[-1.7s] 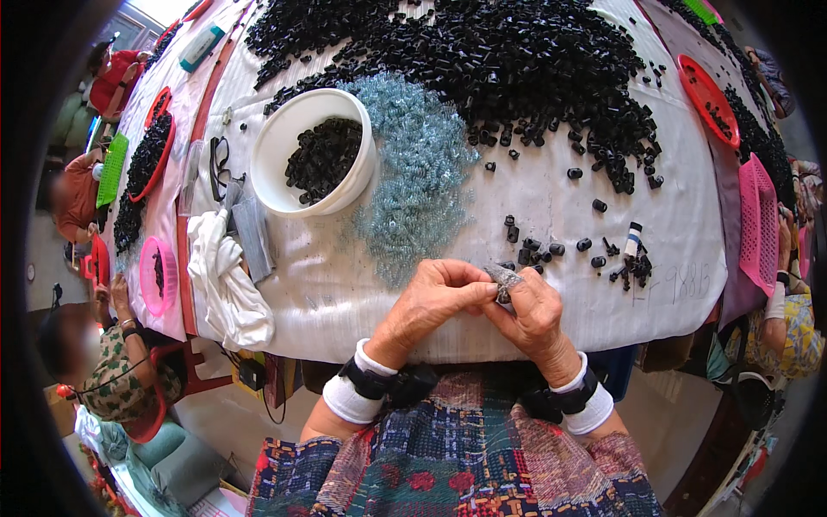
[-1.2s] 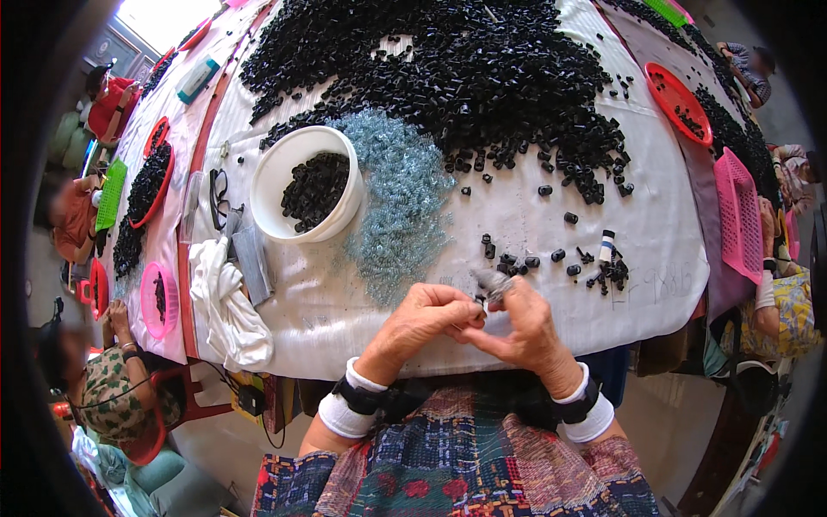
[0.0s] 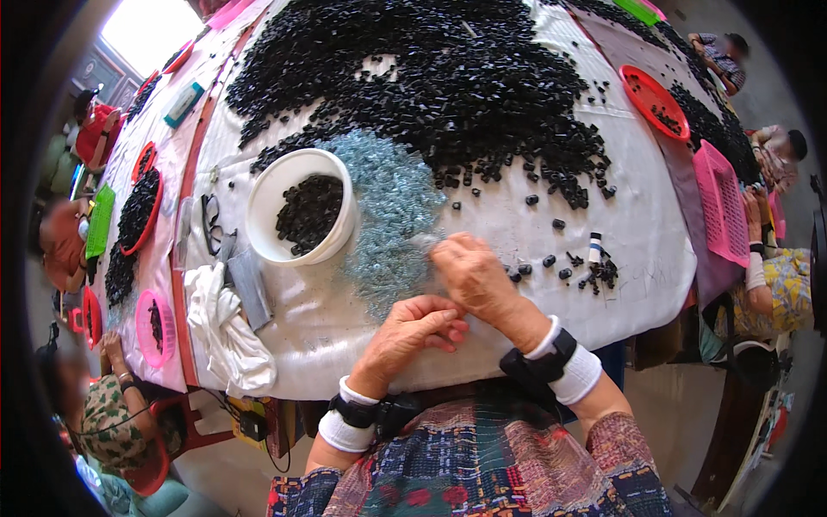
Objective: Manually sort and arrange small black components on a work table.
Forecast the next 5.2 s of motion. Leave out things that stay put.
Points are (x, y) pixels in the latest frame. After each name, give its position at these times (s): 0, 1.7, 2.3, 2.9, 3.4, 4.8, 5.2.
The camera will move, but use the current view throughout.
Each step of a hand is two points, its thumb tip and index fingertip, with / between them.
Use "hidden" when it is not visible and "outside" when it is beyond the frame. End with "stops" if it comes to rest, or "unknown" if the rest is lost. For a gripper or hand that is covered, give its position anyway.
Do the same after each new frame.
tape-wrapped pointed metal tool: (428, 243) (538, 248) (477, 253) (449, 240) (470, 264) (532, 239) (500, 227)
left hand: (450, 311)/(459, 311) (455, 305)/(459, 304) (442, 302)/(443, 299) (446, 307)/(450, 300) (454, 303)/(454, 294) (452, 311)/(454, 298) (454, 311)/(456, 301)
right hand: (443, 268)/(435, 251) (530, 282)/(530, 261) (486, 272)/(481, 261) (472, 265)/(456, 243) (480, 297)/(472, 278) (526, 264)/(524, 254) (500, 248)/(501, 237)

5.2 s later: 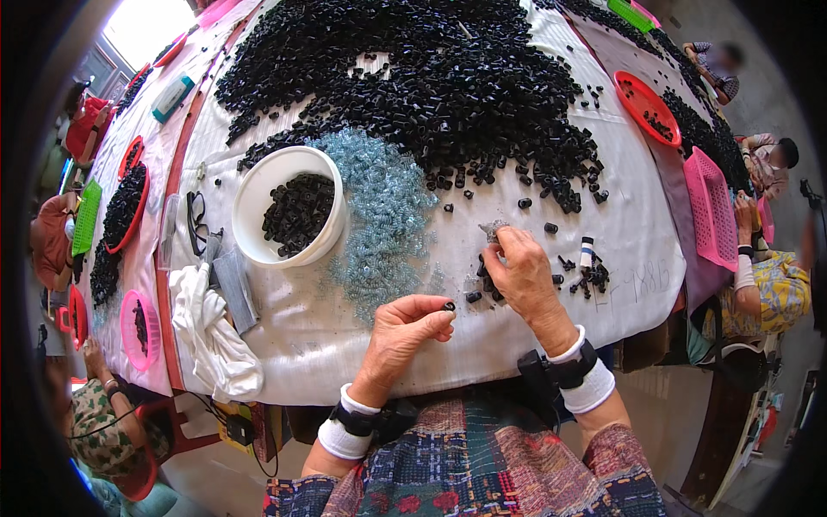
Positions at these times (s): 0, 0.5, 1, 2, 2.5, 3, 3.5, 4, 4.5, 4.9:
tape-wrapped pointed metal tool: (494, 230) (492, 229) (500, 232) (505, 262) (499, 276) (494, 281) (480, 293) (469, 296) (476, 298) (477, 305)
small black plastic cap: (448, 306) (448, 305) (448, 304) (466, 297) (472, 298) (471, 301) (470, 309) (466, 312) (472, 314) (474, 319)
right hand: (494, 251)/(495, 240) (499, 244)/(497, 235) (515, 242)/(507, 234) (492, 282)/(492, 267) (486, 293)/(487, 277) (481, 297)/(486, 282) (484, 311)/(480, 294) (459, 332)/(464, 295) (465, 324)/(477, 306) (468, 327)/(475, 308)

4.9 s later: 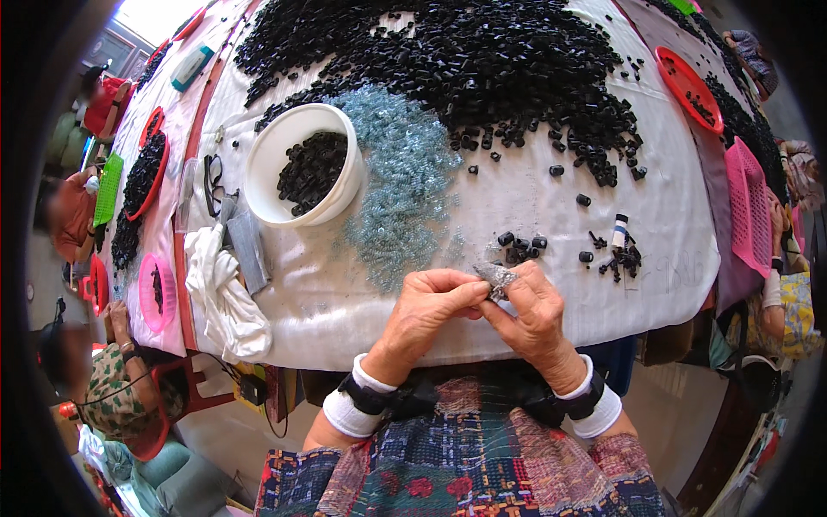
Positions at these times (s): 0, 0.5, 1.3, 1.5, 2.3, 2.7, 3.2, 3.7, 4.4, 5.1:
tape-wrapped pointed metal tool: (495, 277) (510, 250) (519, 220) (483, 230) (478, 245) (485, 236) (514, 229) (514, 221) (525, 212) (519, 255)
small black plastic cap: (491, 292) (456, 260) hidden hidden hidden hidden hidden hidden hidden hidden
left hand: (477, 288)/(481, 286) (450, 268)/(457, 268) (397, 240)/(412, 232) (433, 260)/(445, 253) (461, 264)/(466, 263) (462, 256)/(470, 257) (482, 247)/(485, 255) (485, 250)/(484, 257) (479, 237)/(474, 240) (488, 259)/(488, 257)
right hand: (484, 300)/(493, 281) (497, 287)/(508, 275) (521, 247)/(521, 230) (500, 251)/(492, 237) (482, 276)/(485, 268) (480, 265)/(484, 252) (501, 249)/(499, 233) (501, 246)/(499, 228) (518, 235)/(524, 227) (513, 280)/(513, 258)

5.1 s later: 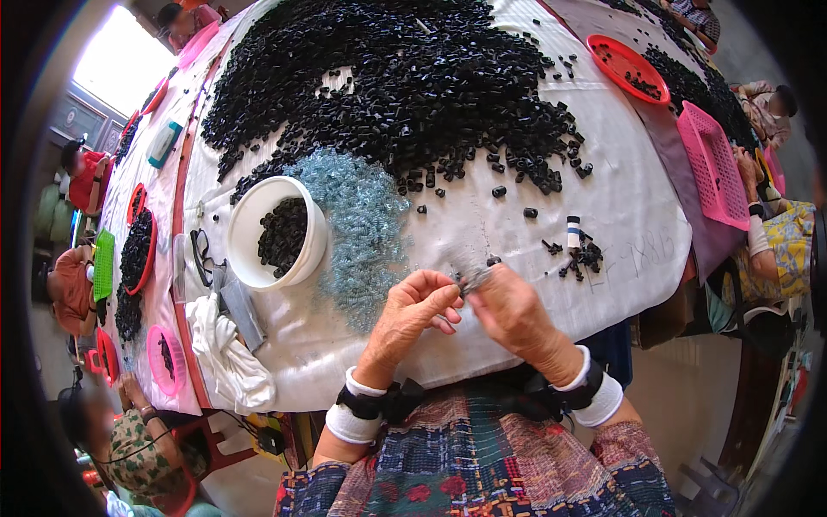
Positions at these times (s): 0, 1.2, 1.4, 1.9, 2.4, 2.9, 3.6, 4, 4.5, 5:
tape-wrapped pointed metal tool: (476, 278) (431, 269) (433, 268) (446, 266) (471, 259) (484, 247) (468, 267) (482, 259) (480, 270) (474, 276)
small black plastic cap: hidden (437, 289) (442, 290) (442, 288) (446, 288) (453, 303) (449, 301) (456, 295) stops
left hand: (449, 287)/(451, 285) (437, 298)/(432, 287) (446, 299)/(440, 286) (446, 297)/(444, 282) (442, 296)/(442, 284) (450, 309)/(452, 300) (447, 309)/(449, 301) (452, 303)/(454, 293) stops
right hand: (476, 301)/(469, 282) (457, 293)/(442, 277) (460, 295)/(445, 280) (460, 289)/(456, 281) (475, 279)/(465, 267) (493, 262)/(486, 255) (484, 282)/(476, 272) (476, 284)/(471, 266) (469, 289)/(466, 270) (466, 294)/(464, 275)

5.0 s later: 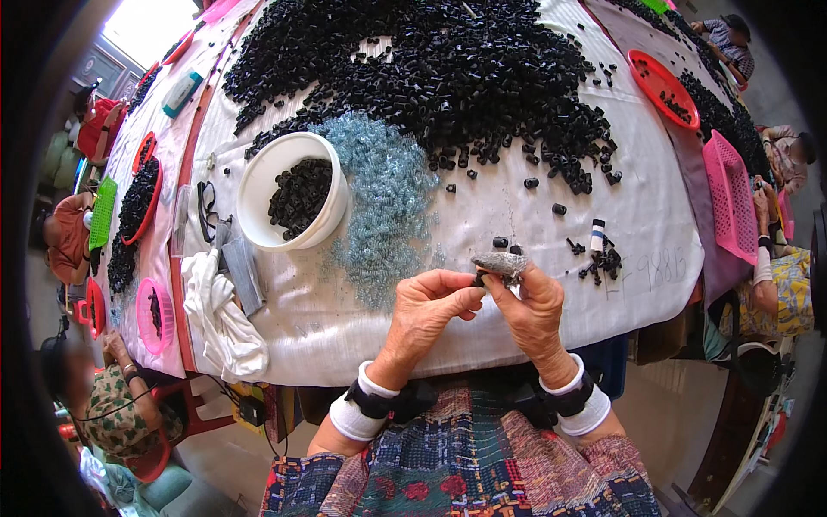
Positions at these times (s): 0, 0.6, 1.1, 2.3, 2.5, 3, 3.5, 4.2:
tape-wrapped pointed metal tool: (499, 264) (485, 274) (476, 270) (484, 281) (480, 285) (486, 287) (546, 235) (490, 229)
small black plastic cap: (479, 280) (475, 289) (470, 293) (475, 295) (482, 303) (487, 305) (403, 237) hidden
left hand: (475, 291)/(475, 280) (471, 291)/(474, 288) (465, 283)/(468, 280) (466, 288)/(471, 287) (473, 303)/(477, 304) (479, 306)/(481, 307) (388, 242)/(405, 247) (427, 262)/(439, 261)
right hand: (487, 281)/(489, 261) (493, 295)/(486, 275) (464, 307)/(475, 272) (474, 303)/(491, 296) (472, 310)/(488, 302) (476, 314)/(490, 297) (536, 265)/(540, 243) (483, 264)/(492, 242)

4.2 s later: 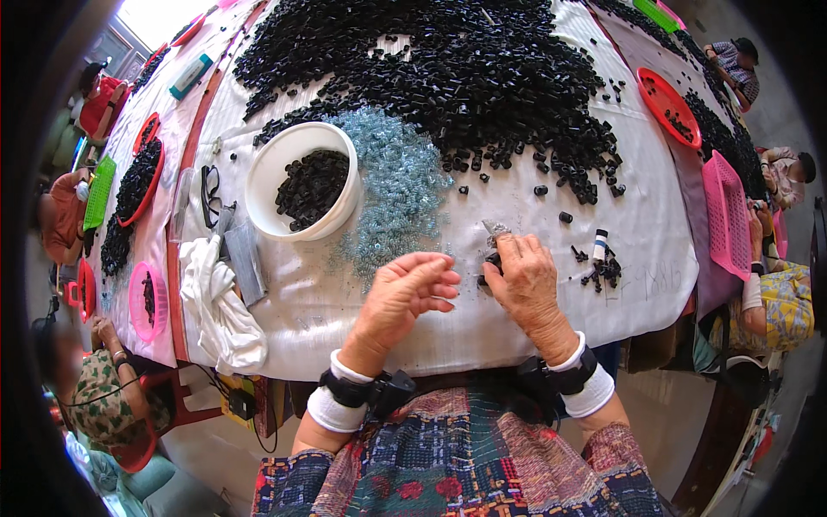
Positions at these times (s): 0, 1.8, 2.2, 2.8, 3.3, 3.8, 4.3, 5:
tape-wrapped pointed metal tool: (498, 233) (488, 264) (491, 257) (522, 254) (533, 273) (527, 252) (505, 131) (480, 223)
small black plastic cap: hidden (479, 277) (476, 276) (483, 278) (468, 273) (480, 295) (482, 291) (469, 290)
left hand: (437, 261)/(449, 261) (473, 281)/(474, 270) (471, 282)/(471, 270) (476, 287)/(477, 273) (462, 281)/(463, 269) (475, 303)/(478, 293) (475, 299)/(479, 290) (462, 295)/(470, 284)
right hand: (488, 267)/(499, 246) (501, 290)/(492, 269) (501, 283)/(493, 269) (511, 284)/(507, 256) (536, 294)/(531, 277) (524, 272)/(528, 264) (505, 160)/(509, 137) (485, 254)/(489, 238)

